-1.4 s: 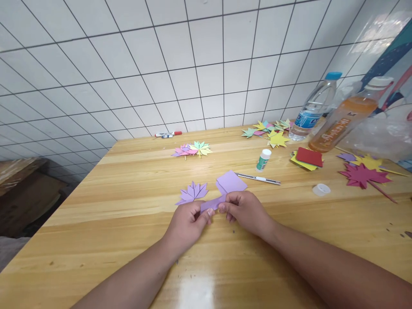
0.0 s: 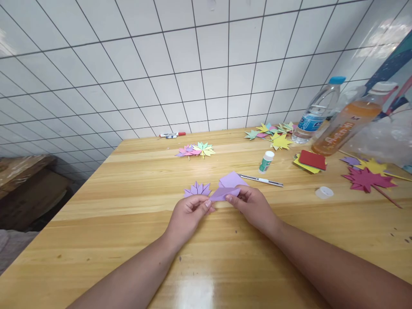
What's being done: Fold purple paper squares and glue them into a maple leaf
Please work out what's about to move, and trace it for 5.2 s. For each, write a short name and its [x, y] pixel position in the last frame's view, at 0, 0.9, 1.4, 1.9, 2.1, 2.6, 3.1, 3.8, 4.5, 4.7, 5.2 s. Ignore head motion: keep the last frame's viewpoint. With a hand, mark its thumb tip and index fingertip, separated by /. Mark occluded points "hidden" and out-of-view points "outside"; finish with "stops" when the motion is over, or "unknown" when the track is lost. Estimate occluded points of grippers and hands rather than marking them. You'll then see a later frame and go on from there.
folded purple paper piece: [224, 194] [227, 206] [225, 214] [226, 215] [228, 214] [227, 216] [226, 218] [223, 208] [224, 204] stops
left hand: [213, 202]/[214, 206] [218, 209]/[218, 220] [215, 209]/[216, 218] [215, 208]/[213, 218] [215, 209]/[215, 220] [216, 211]/[217, 216] [217, 212]/[217, 218] [214, 206]/[213, 212] [214, 204]/[214, 205] [215, 206]/[216, 216] [215, 210]/[214, 222]
right hand: [226, 196]/[226, 199] [224, 211]/[218, 207] [227, 209]/[215, 209] [231, 213]/[217, 211] [231, 200]/[217, 200] [222, 208]/[221, 215] [224, 211]/[222, 215] [224, 204]/[222, 204] [224, 201]/[226, 201] [226, 199]/[226, 199] [226, 198]/[228, 199]

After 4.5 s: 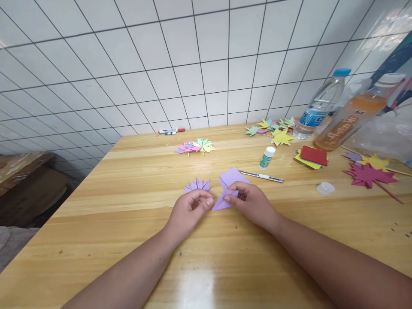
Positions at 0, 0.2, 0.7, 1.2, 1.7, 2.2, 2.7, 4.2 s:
folded purple paper piece: [224, 200] [225, 198] [226, 199] [219, 208] [218, 214] [218, 216] [220, 216] [222, 209]
left hand: [214, 200]/[214, 201] [215, 202]/[215, 212] [215, 206]/[214, 218] [214, 203]/[212, 205] [215, 205]/[215, 202] [212, 197]/[217, 209] stops
right hand: [224, 197]/[226, 198] [226, 195]/[226, 195] [226, 194]/[228, 195] [223, 205]/[222, 199] [222, 205]/[222, 203] [223, 207]/[220, 209] [223, 204]/[224, 209] [225, 199]/[223, 198]

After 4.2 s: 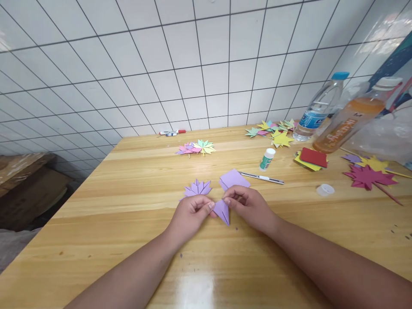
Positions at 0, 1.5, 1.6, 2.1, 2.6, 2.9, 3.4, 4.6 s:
folded purple paper piece: [222, 210] [224, 206] [224, 206] [221, 204] [225, 219] [222, 214] [222, 210] [223, 209]
left hand: [216, 203]/[216, 212] [217, 207]/[222, 210] [218, 208]/[222, 209] [212, 204]/[215, 214] [217, 219]/[219, 220] [214, 215]/[214, 211] [209, 214]/[217, 214] [216, 211]/[217, 215]
right hand: [226, 200]/[224, 200] [229, 203]/[219, 184] [231, 203]/[219, 184] [228, 211]/[218, 188] [223, 223]/[211, 197] [233, 211]/[216, 197] [232, 202]/[222, 187] [223, 206]/[224, 210]

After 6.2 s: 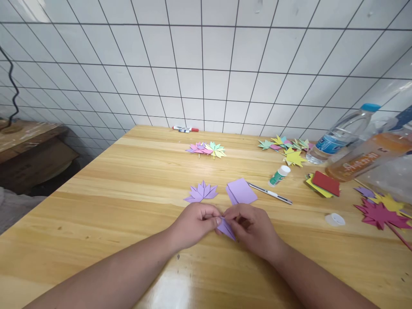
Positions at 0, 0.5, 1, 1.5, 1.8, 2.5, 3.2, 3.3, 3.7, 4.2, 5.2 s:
folded purple paper piece: [225, 227] [223, 225] [223, 226] [226, 224] [226, 225] [225, 223] [227, 222] [227, 222] [227, 226] [229, 227] [227, 217]
right hand: [231, 219]/[226, 222] [231, 220]/[224, 226] [233, 225]/[222, 228] [227, 216]/[227, 222] [228, 215]/[227, 223] [234, 219]/[222, 213] [232, 214]/[224, 214] [232, 212]/[225, 218] [226, 218]/[227, 223] [228, 217]/[229, 226] [230, 213]/[229, 217]

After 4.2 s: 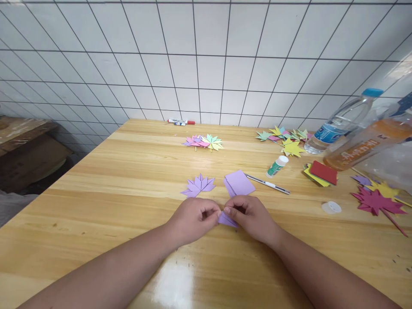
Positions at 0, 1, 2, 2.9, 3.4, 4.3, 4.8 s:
folded purple paper piece: [226, 219] [224, 209] [226, 216] [224, 218] [220, 199] [226, 196] [226, 197]
left hand: [217, 214]/[213, 225] [218, 206]/[220, 216] [218, 211]/[215, 225] [219, 219]/[220, 225] [218, 201]/[215, 211] [221, 206]/[220, 216] [221, 205]/[221, 216]
right hand: [225, 208]/[226, 218] [227, 205]/[227, 209] [226, 206]/[228, 214] [228, 214]/[227, 216] [230, 213]/[219, 209] [227, 203]/[231, 206] [226, 203]/[232, 206]

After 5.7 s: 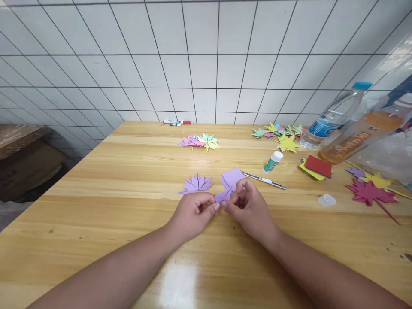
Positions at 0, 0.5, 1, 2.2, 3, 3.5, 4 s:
folded purple paper piece: [223, 197] [221, 196] [227, 207] [218, 201] [223, 199] [222, 200] [219, 199]
left hand: [220, 204]/[216, 215] [219, 204]/[216, 213] [222, 215]/[217, 227] [214, 201]/[213, 205] [218, 206]/[219, 209] [218, 209]/[220, 212] [216, 202]/[215, 204]
right hand: [222, 204]/[238, 194] [218, 207]/[228, 211] [217, 213]/[219, 209] [218, 208]/[225, 212] [220, 204]/[221, 205] [221, 203]/[225, 209] [228, 201]/[219, 200]

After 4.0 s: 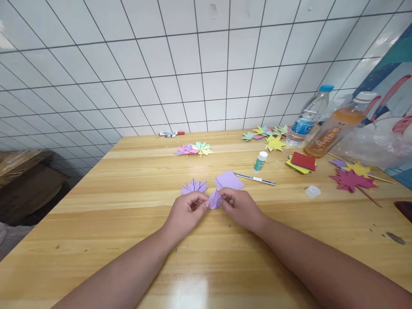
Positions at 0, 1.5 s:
left hand: [211, 203]/[211, 205] [215, 205]/[216, 195]
right hand: [222, 202]/[214, 201] [220, 203]/[214, 191]

